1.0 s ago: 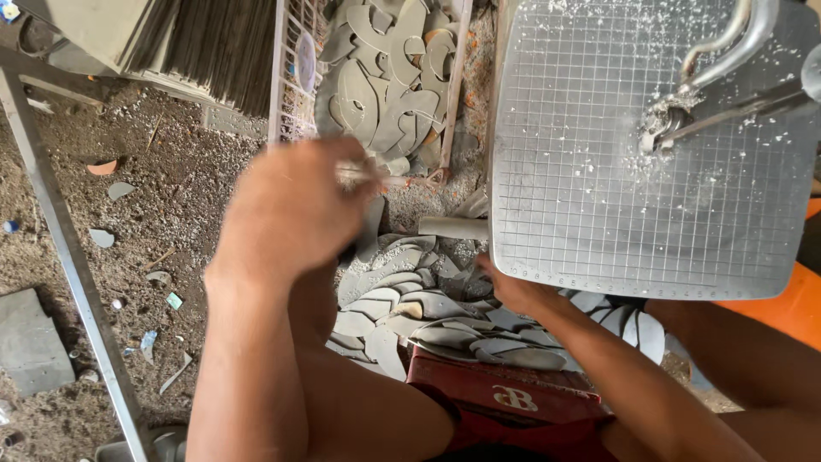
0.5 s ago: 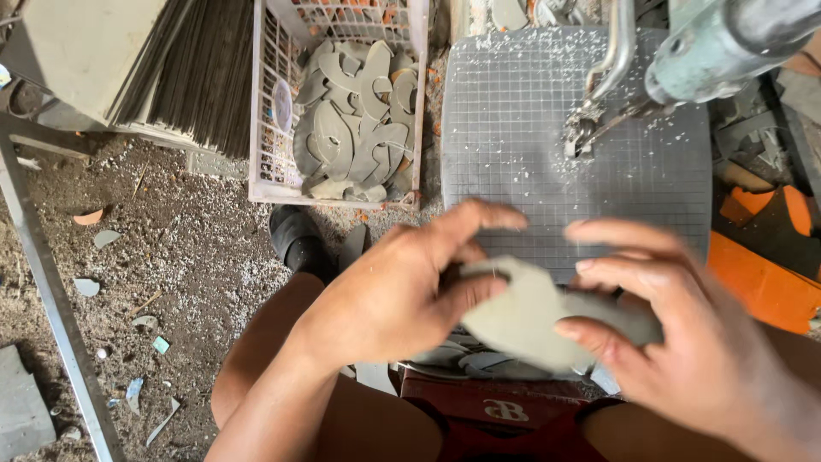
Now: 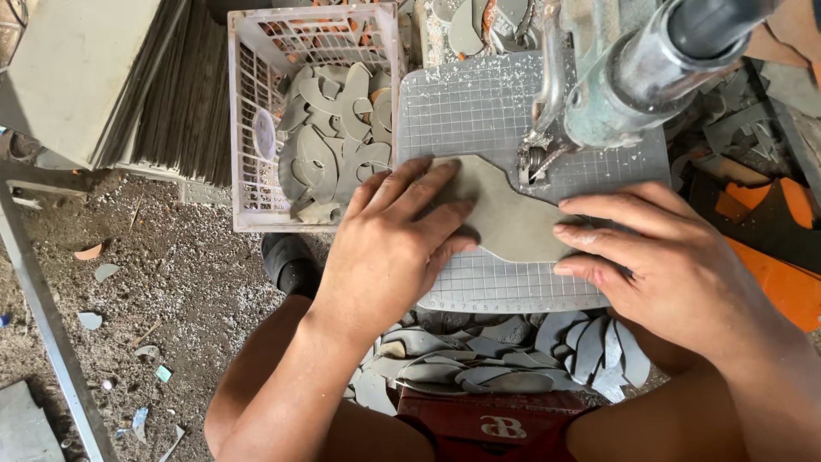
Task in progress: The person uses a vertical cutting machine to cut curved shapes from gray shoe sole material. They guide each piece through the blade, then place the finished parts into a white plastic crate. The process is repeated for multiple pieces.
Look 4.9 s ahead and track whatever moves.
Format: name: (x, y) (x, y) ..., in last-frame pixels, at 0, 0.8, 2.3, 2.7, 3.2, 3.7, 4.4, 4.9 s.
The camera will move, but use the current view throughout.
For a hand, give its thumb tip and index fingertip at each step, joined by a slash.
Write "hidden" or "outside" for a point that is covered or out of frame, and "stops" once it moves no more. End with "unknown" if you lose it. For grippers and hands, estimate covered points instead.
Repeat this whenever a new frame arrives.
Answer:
gray shoe sole piece: (503, 216) (503, 193) (525, 195) (530, 194) (513, 197) (516, 201) (518, 178) (516, 162)
left hand: (472, 245)/(468, 198) (469, 216)/(463, 175) (515, 230)/(477, 206) (532, 225)/(492, 208) (479, 256)/(477, 198) (486, 259)/(475, 218) (534, 257)/(506, 222) (556, 251)/(537, 204)
right hand: (581, 267)/(564, 234) (569, 248)/(554, 218) (589, 166)/(603, 128) (615, 115)/(639, 97) (576, 202)/(594, 182) (556, 243)/(571, 196) (563, 210)/(576, 175) (570, 181)/(574, 165)

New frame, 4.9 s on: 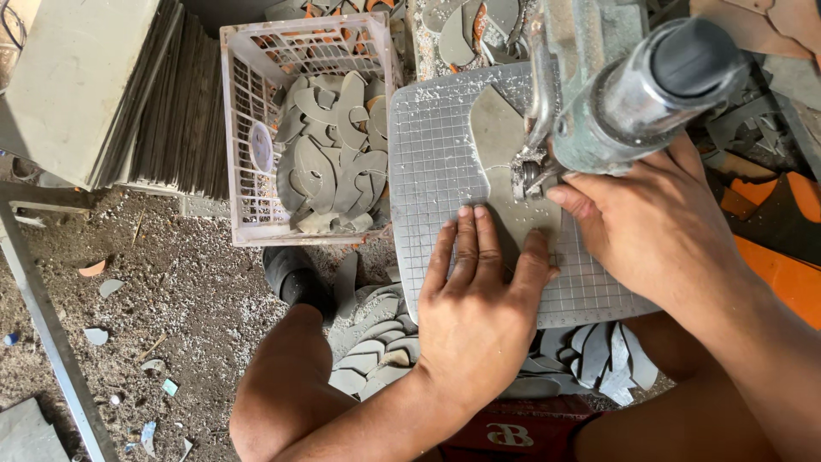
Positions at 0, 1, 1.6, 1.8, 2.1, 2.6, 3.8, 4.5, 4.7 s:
gray shoe sole piece: (511, 180) (502, 162) (495, 155) (495, 153) (488, 150) (482, 148) (473, 139) (463, 111) (387, 85)
left hand: (553, 268)/(533, 222) (489, 258)/(495, 191) (480, 260)/(493, 193) (481, 260)/(491, 192) (480, 260)/(488, 193) (480, 256)/(484, 196) (467, 241)/(479, 184) (445, 190)/(421, 138) (366, 160)/(313, 128)
right hand: (564, 197)/(568, 180) (527, 260)/(564, 237) (550, 237)/(571, 211) (553, 233)/(571, 207) (557, 226)/(570, 203) (565, 209)/(563, 205) (565, 181)/(556, 172) (589, 122)/(604, 106) (692, 94)/(703, 82)

